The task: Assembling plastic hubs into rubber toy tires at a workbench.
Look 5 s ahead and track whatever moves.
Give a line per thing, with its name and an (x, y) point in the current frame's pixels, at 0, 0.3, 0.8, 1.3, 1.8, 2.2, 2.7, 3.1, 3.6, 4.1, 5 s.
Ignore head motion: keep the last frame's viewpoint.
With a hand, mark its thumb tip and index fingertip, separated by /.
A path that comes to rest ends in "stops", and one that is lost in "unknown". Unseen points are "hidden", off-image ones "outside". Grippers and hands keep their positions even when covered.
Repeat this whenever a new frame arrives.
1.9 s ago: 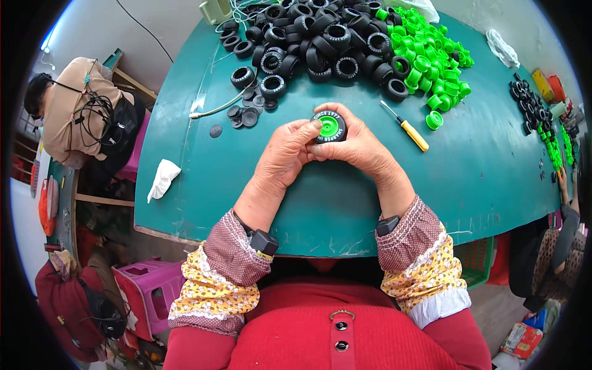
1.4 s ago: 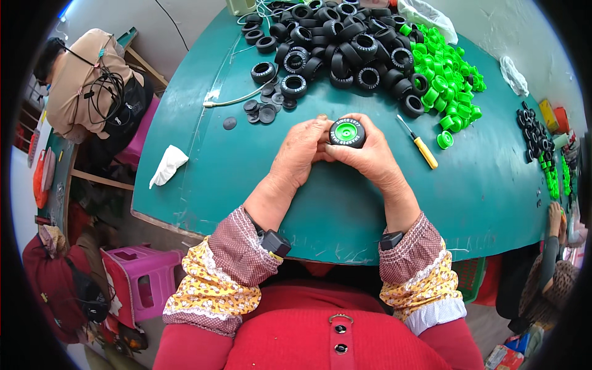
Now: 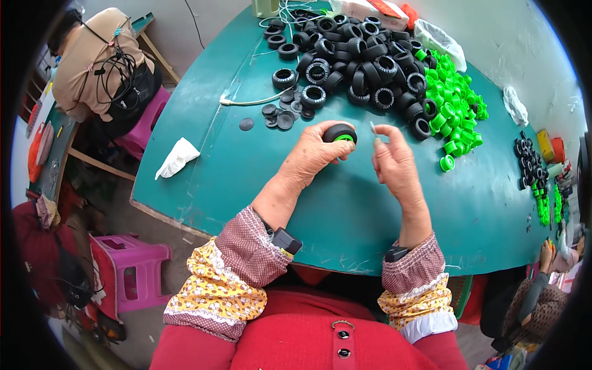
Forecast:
black toy tire with green hub: (339, 136) (338, 138) (338, 142) (337, 138) (343, 142) (345, 143) (345, 148) (348, 150) (353, 154) (349, 155) (352, 151)
yellow-handled screwdriver: (377, 141) (376, 171) (361, 163) (370, 174) (370, 177) (368, 176) (366, 180) (365, 169) hidden hidden hidden
left hand: (355, 148)/(354, 132) (352, 149)/(351, 130) (350, 152)/(350, 134) (350, 150)/(350, 129) (353, 151)/(354, 127) (352, 153)/(354, 130) (347, 154)/(354, 132) (350, 157)/(355, 135) (357, 160)/(356, 145) (355, 160)/(355, 142) (359, 161)/(363, 140)
right hand: (378, 140)/(374, 135) (375, 152)/(365, 137) (360, 164)/(355, 141) (365, 162)/(354, 141) (364, 161)/(355, 141) (362, 161)/(356, 140) (358, 163)/(350, 145) (357, 161)/(352, 143) (362, 159)/(362, 136) (358, 165)/(355, 142) (365, 156)/(360, 140)

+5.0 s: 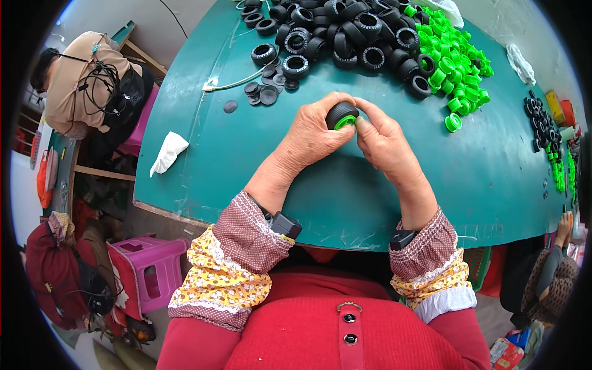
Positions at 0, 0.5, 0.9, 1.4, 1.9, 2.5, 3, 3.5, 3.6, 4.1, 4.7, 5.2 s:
black toy tire with green hub: (342, 117) (342, 121) (344, 115) (342, 119) (342, 120) (344, 120) (345, 117) (297, 91) (313, 97) (337, 112) (356, 123) (346, 121)
yellow-handled screwdriver: hidden hidden hidden hidden hidden hidden hidden hidden (392, 108) (409, 117) stops
left hand: (351, 127)/(353, 104) (348, 129)/(349, 108) (348, 121)/(346, 97) (347, 126)/(344, 108) (350, 128)/(345, 112) (352, 128)/(342, 118) (353, 122)/(342, 111) (309, 90)/(310, 94) (310, 84)/(324, 99) (321, 91)/(339, 102) (345, 110)/(353, 117) (353, 122)/(356, 119)
right hand: (357, 121)/(351, 105) (354, 125)/(352, 104) (356, 120)/(353, 100) (350, 127)/(349, 102) (351, 128)/(348, 106) (354, 128)/(351, 109) (356, 123)/(353, 103) (379, 122)/(378, 107) (390, 112)/(392, 96) (364, 118)/(370, 101) (333, 135)/(361, 107) (331, 136)/(348, 110)

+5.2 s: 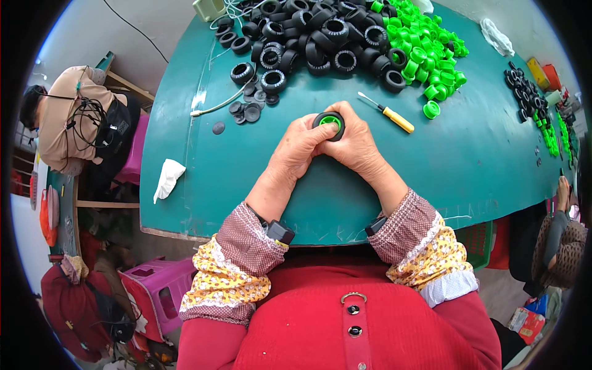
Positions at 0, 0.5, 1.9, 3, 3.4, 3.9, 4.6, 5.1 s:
black toy tire with green hub: (329, 126) (328, 127) (329, 122) (307, 126) (311, 129) (308, 135) (307, 122) (324, 119)
left hand: (335, 126)/(338, 122) (342, 133)/(333, 124) (333, 122)/(335, 119) (290, 99)/(323, 109) (293, 100)/(318, 108) (299, 107)/(310, 114) (292, 101)/(308, 106) (304, 106)/(318, 104)
right hand: (317, 142)/(330, 115) (333, 116)/(325, 115) (338, 103)/(327, 106) (312, 150)/(308, 111) (309, 153)/(308, 114) (305, 158)/(304, 111) (313, 145)/(312, 106) (311, 139)/(323, 99)

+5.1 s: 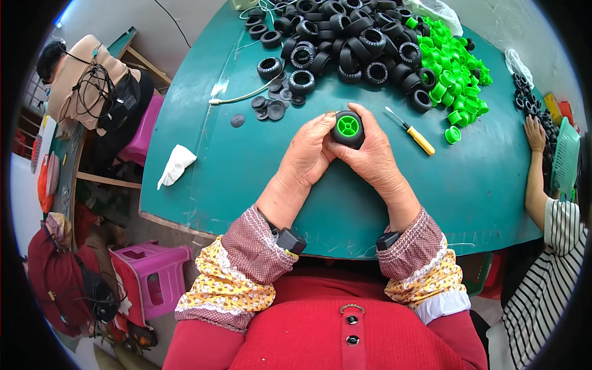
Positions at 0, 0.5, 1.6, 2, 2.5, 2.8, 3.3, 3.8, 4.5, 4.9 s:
black toy tire with green hub: (348, 129) (348, 145) (351, 135) (339, 126) (346, 143) (350, 146) (342, 134) (357, 140) stops
left hand: (330, 112)/(344, 112) (356, 145)/(365, 143) (364, 143)/(364, 130) (344, 125)/(353, 124) (342, 119)/(352, 125) (350, 122)/(361, 125) (337, 115)/(347, 124) (354, 125)/(364, 124) (364, 144)/(370, 138) (358, 127)/(370, 121)
right hand: (331, 147)/(350, 107) (333, 161)/(337, 124) (365, 118)/(347, 119) (344, 135)/(340, 115) (331, 160)/(339, 119) (335, 164)/(339, 126) (329, 162)/(343, 115) (339, 163)/(344, 119) (344, 160)/(351, 127) (339, 156)/(352, 120)

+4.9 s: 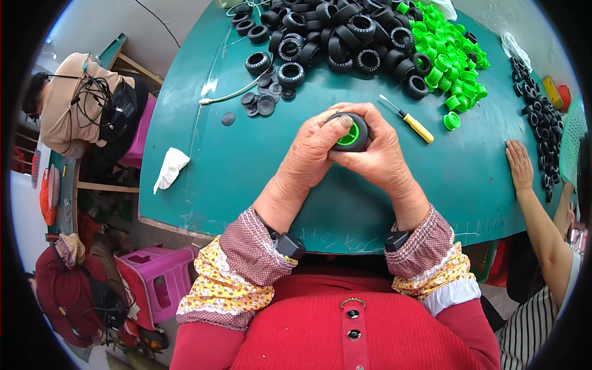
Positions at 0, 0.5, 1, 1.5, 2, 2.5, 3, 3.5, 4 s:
black toy tire with green hub: (348, 132) (345, 128) (341, 136) (328, 132) (316, 125) (318, 134) (327, 119) (340, 122) (344, 126)
left hand: (347, 117)/(361, 110) (345, 117)/(354, 116) (331, 103)/(347, 111) (313, 102)/(342, 115) (307, 100)/(323, 104) (300, 103)/(312, 109) (301, 88)/(320, 102) (339, 118)/(342, 113) (344, 121)/(344, 118)
right hand: (330, 149)/(341, 110) (332, 142)/(344, 105) (323, 161)/(330, 117) (320, 156)/(329, 113) (309, 151)/(311, 105) (305, 161)/(311, 112) (311, 143)/(322, 105) (347, 99)/(331, 105) (353, 100)/(336, 108)

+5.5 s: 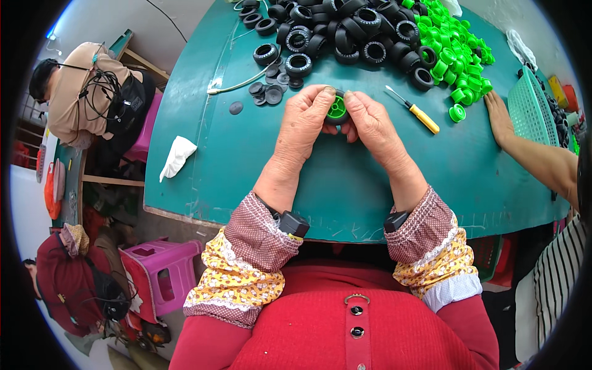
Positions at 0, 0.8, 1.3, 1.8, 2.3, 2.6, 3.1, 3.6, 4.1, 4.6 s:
black toy tire with green hub: (336, 108) (338, 115) (341, 96) (343, 105) (338, 102) (343, 103) (342, 113) (345, 106) (349, 106) (334, 106)
left hand: (330, 87)/(337, 95) (327, 88)/(341, 99) (332, 94)/(335, 93) (333, 98)/(338, 97) (324, 101)/(337, 81) (329, 98)/(341, 87) (342, 104)/(349, 106) (321, 89)/(328, 97) (334, 96)/(339, 100) (336, 99)/(337, 94)
right hand: (346, 94)/(338, 110) (344, 101)/(340, 106) (356, 88)/(342, 93) (357, 88)/(344, 103) (328, 123)/(346, 82) (329, 121)/(350, 81) (326, 129)/(340, 96) (327, 116)/(345, 85) (369, 84)/(336, 104) (350, 93)/(338, 100)

